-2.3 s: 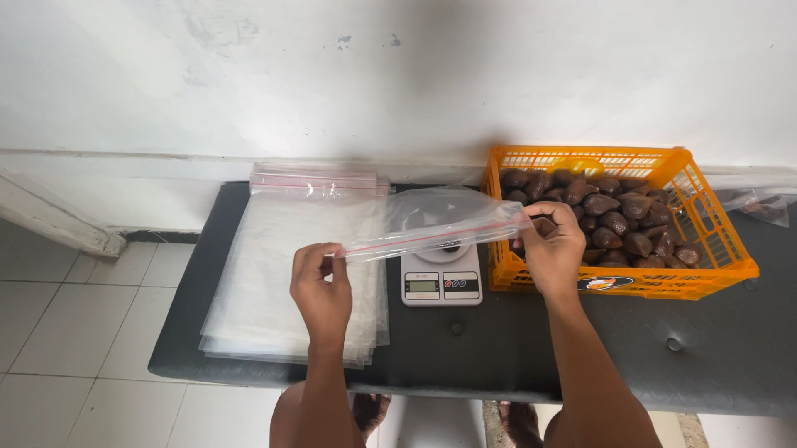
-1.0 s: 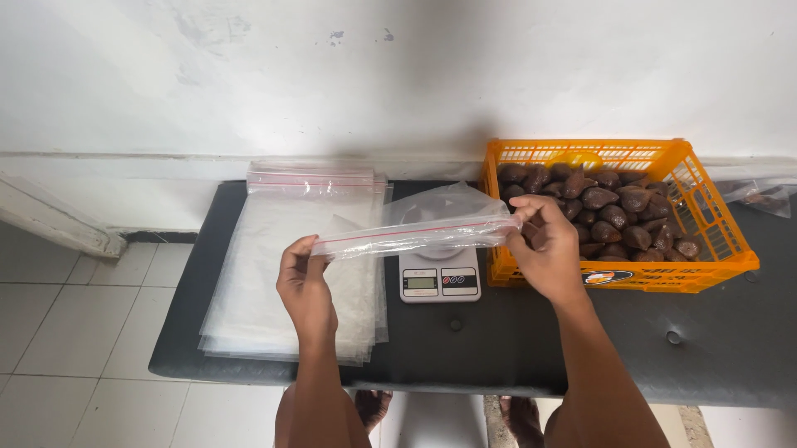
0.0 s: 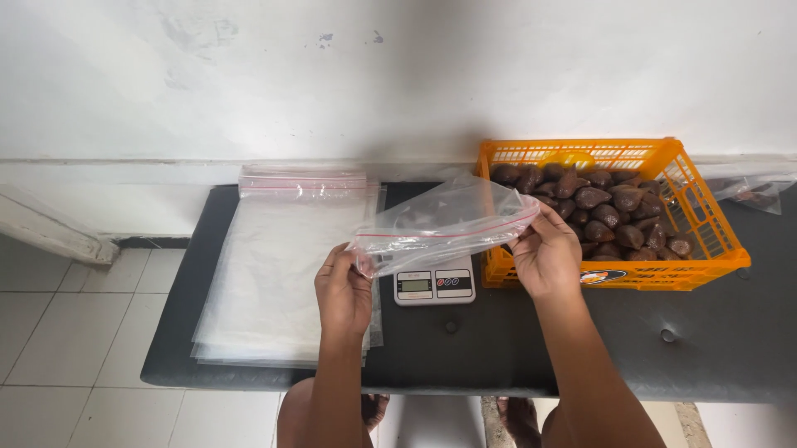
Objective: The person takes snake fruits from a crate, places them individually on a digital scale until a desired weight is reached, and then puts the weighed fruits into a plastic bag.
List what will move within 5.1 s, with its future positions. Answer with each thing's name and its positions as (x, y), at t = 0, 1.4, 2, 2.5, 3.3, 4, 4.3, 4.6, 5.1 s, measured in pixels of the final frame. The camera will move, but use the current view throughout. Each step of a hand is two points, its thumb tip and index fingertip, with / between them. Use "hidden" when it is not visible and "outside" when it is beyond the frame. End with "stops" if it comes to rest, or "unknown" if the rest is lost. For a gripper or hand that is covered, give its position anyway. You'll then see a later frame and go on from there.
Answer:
clear plastic zip bag: (442, 229) (448, 225) (449, 222) (453, 217) (448, 241) (448, 218) (449, 203) (448, 236) (450, 229)
left hand: (359, 253)/(357, 249) (348, 241)/(347, 237) (354, 251)/(349, 239) (346, 245)/(338, 227) (365, 257)/(365, 266) (348, 250)/(340, 232) (349, 248)/(342, 226) (356, 254)/(359, 248) (360, 249)/(359, 235)
right hand: (531, 210)/(528, 202) (537, 216)/(537, 205) (539, 228)/(538, 212) (554, 213)/(551, 193) (526, 218)/(511, 222) (549, 219)/(541, 198) (547, 217)/(552, 196) (537, 217)/(533, 210) (554, 219)/(544, 213)

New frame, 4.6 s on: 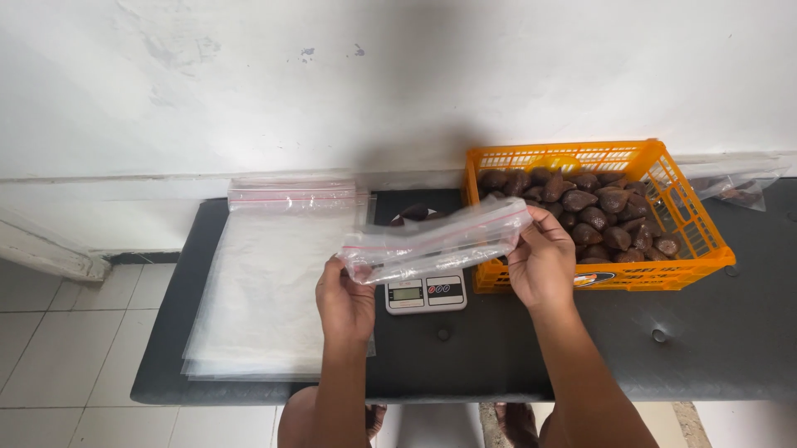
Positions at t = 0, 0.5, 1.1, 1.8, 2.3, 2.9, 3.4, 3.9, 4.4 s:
clear plastic zip bag: (436, 243) (436, 235) (434, 221) (433, 258) (427, 227) (436, 215) (430, 263) (432, 234) (428, 250)
left hand: (345, 263)/(348, 257) (347, 258)/(347, 245) (330, 258)/(324, 236) (338, 265)/(343, 263) (328, 265)/(319, 249) (340, 263)/(330, 242) (342, 266)/(344, 270) (334, 262)/(327, 246) (344, 265)/(353, 262)
right hand: (523, 221)/(519, 214) (538, 223)/(528, 217) (527, 220)/(529, 200) (520, 216)/(513, 224) (536, 224)/(524, 210) (533, 227)/(540, 212) (515, 221)/(509, 239) (525, 228)/(526, 209) (512, 235)/(499, 218)

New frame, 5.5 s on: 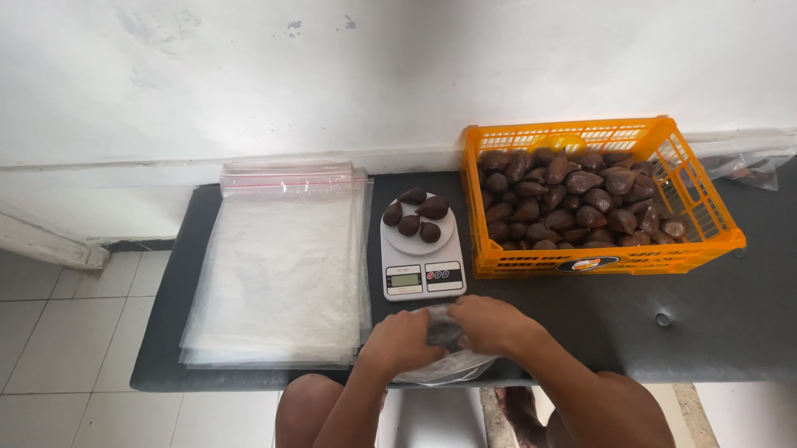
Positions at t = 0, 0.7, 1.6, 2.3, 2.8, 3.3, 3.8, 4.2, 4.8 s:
left hand: (446, 352)/(427, 333) (432, 358)/(430, 335) (411, 345)/(409, 320) (410, 340)/(408, 339) (410, 340)/(405, 329) (417, 338)/(416, 313) (421, 279)/(424, 275) (398, 253)/(398, 253) (409, 256)/(405, 253)
right hand: (465, 340)/(456, 331) (456, 361)/(450, 333) (470, 355)/(443, 304) (465, 330)/(458, 319) (466, 331)/(460, 319) (462, 335)/(449, 321) (450, 272)/(453, 271) (430, 246)/(430, 229) (433, 248)/(431, 225)

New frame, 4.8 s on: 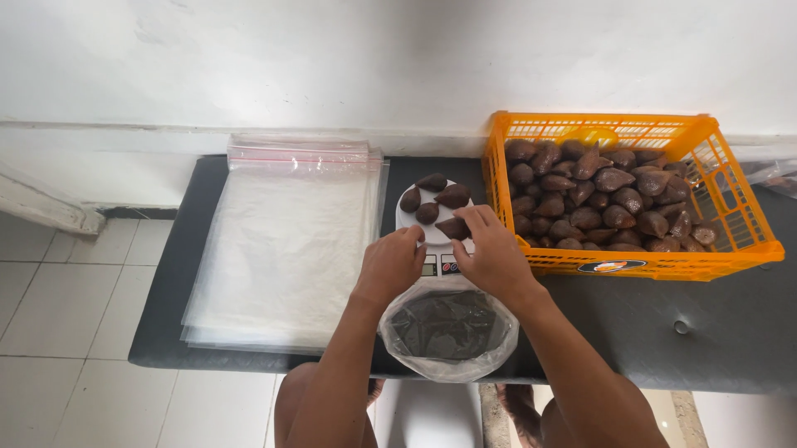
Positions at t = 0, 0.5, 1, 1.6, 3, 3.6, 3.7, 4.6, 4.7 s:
brown snake fruit: (453, 228) (446, 314) (434, 306) stops
brown snake fruit: (427, 213) (427, 213) (427, 213) (426, 212) (456, 271) (474, 323) (469, 319) (464, 309) (464, 309)
left hand: (426, 247)/(422, 244) (430, 280)/(412, 265) (424, 275)/(411, 262) (427, 243)/(436, 208) (433, 235)/(443, 222) (439, 245)/(446, 233) (441, 247)/(447, 235) (433, 238)/(438, 228) (428, 236)/(434, 226)
right hand: (453, 241)/(454, 216) (457, 327)/(445, 305) (440, 305)/(442, 287) (459, 269)/(462, 258) (482, 267)/(483, 276) (485, 312)/(489, 317) (473, 305)/(476, 306) (455, 272)/(462, 259) (453, 251)/(456, 236)

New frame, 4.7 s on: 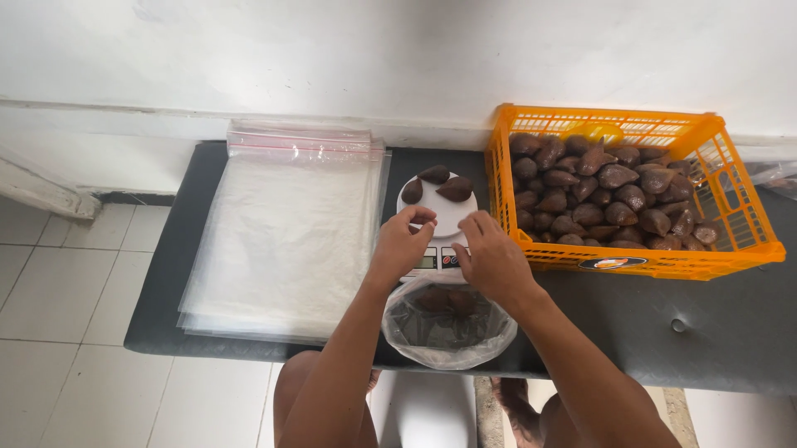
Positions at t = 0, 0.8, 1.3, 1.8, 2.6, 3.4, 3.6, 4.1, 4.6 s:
large brown snake fruit: (456, 189) (451, 216) (461, 235) (465, 239) (476, 243) (478, 241) stops
left hand: (429, 229)/(435, 219) (424, 223)/(428, 214) (447, 220)/(451, 210) (450, 225)/(452, 218) (457, 236)/(458, 224) (455, 238)/(454, 231) (453, 236)/(452, 230) (454, 240)/(455, 234) (454, 240)/(453, 237)
right hand: (453, 245)/(457, 230) (463, 234)/(450, 211) (482, 235)/(468, 220) (470, 248)/(466, 223) (489, 243)/(474, 225) (493, 241)/(477, 224) (496, 234)/(477, 224) (501, 231)/(475, 234) (502, 230)/(474, 237)

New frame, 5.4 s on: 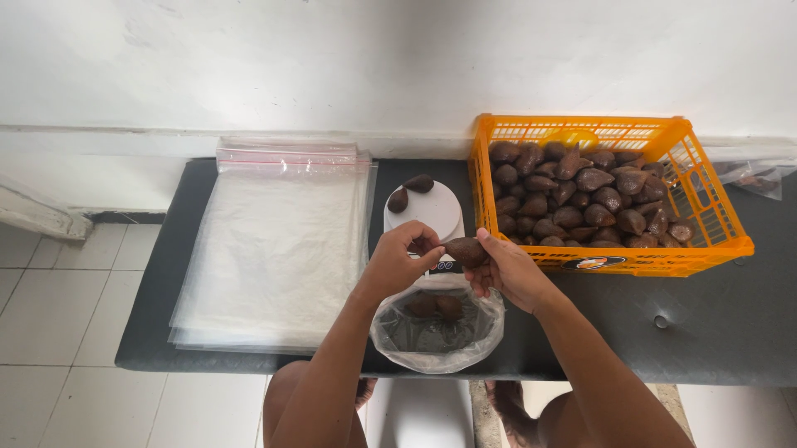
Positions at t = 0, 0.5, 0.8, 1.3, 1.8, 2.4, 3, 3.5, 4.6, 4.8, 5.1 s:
large brown snake fruit: (466, 250) (432, 311) (402, 328) stops
brown snake fruit: (397, 200) (397, 200) (397, 200) (397, 200) (397, 200) (411, 221) (435, 246) (454, 250) (433, 331) (419, 322) (416, 322)
left hand: (445, 251)/(438, 247) (415, 228)/(415, 233) (412, 228)/(413, 234) (407, 230)/(408, 234) (371, 230)/(389, 222) (377, 229)/(390, 221) (425, 235)/(427, 228) (439, 236)/(442, 231) (426, 261)/(423, 261) (424, 260)/(420, 259) (405, 254)/(416, 260)
right hand: (482, 229)/(461, 257) (435, 323)/(422, 300) (421, 331)/(398, 320) (420, 334)/(401, 321) (414, 243)/(410, 222) (410, 236)/(406, 227) (441, 264)/(438, 256) (453, 269)/(461, 238) (437, 342)/(432, 324) (423, 336)/(419, 323) (424, 324)/(427, 314)

